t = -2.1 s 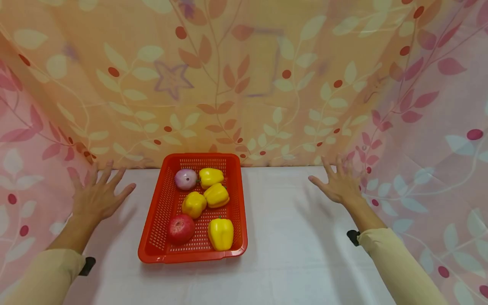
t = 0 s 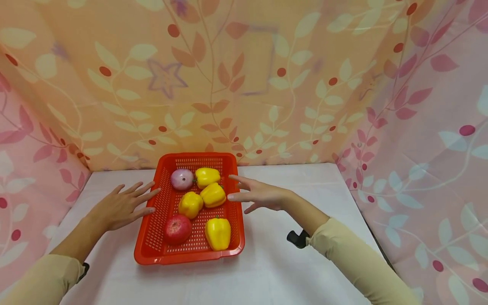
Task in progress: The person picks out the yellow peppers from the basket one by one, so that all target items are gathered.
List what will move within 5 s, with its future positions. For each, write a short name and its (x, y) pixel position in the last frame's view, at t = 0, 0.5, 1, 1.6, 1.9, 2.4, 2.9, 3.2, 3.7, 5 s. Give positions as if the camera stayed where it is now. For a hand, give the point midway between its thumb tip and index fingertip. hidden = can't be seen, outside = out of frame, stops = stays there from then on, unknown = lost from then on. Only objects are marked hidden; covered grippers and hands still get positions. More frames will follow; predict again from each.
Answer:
yellow bell pepper: (218, 233) (218, 233) (218, 233) (218, 229) (217, 229) (213, 229) (211, 230) (210, 231) (213, 223) (267, 167)
right hand: (227, 187) (214, 203) (209, 208) (204, 210) (204, 215) (205, 223) (203, 225) (202, 225) (206, 218) (267, 160)

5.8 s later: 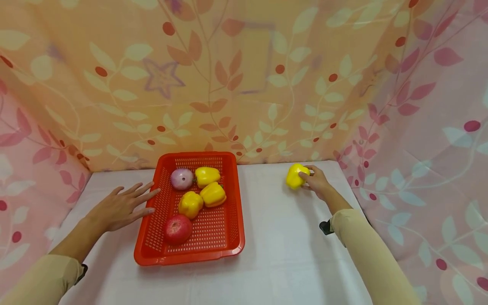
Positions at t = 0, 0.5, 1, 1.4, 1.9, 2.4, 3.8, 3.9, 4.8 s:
yellow bell pepper: (297, 176) (305, 183) stops
right hand: (302, 170) (313, 176) (316, 177) (315, 165) (289, 154) (259, 155) (215, 172) (214, 174) (210, 185)

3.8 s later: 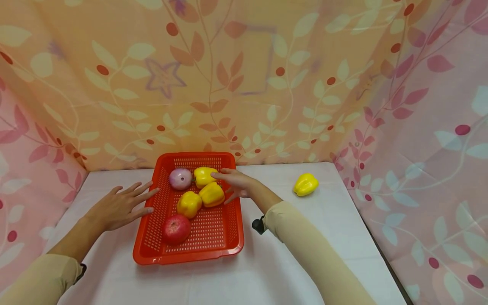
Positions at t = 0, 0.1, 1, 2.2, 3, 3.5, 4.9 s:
yellow bell pepper: (212, 194) (212, 194) (210, 195) (211, 195) (214, 186) (218, 180) (269, 174)
right hand: (215, 172) (214, 174) (209, 185) (210, 187) (213, 178) (217, 172) (270, 169)

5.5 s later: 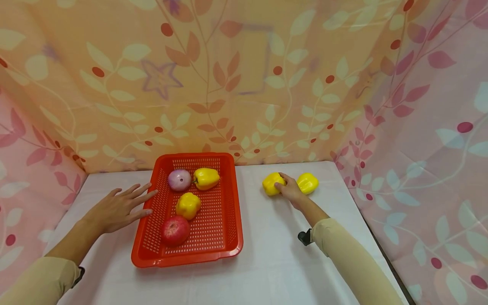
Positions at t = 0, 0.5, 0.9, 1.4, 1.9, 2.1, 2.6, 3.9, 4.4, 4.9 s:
right hand: (277, 179) (278, 179) (278, 179) (279, 177) (277, 160) (270, 154) (248, 148) (194, 179) (188, 187) (181, 192)

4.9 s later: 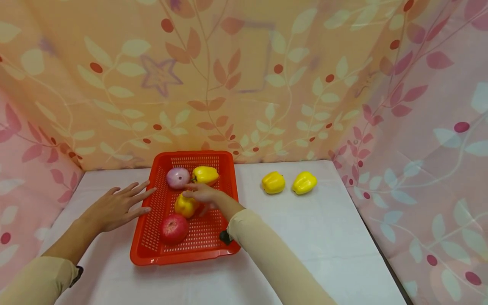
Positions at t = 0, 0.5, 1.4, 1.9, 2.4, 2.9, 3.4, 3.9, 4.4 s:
yellow bell pepper: (187, 204) (187, 205) (187, 204) (188, 194) (197, 185) (227, 181) (260, 182) (284, 189) (301, 199)
right hand: (180, 190) (180, 194) (183, 195) (182, 186) (194, 179) (225, 176) (260, 179) (285, 187) (303, 195)

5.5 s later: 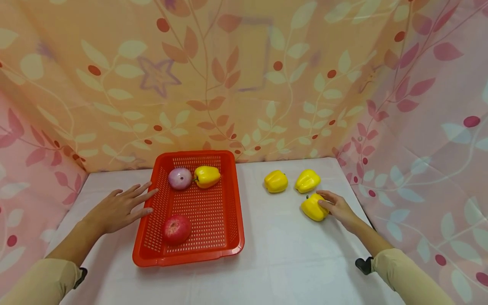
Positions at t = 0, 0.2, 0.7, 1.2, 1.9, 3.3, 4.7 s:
right hand: (317, 197) (317, 196) (306, 175) (265, 156) (223, 157) (202, 172) (200, 172)

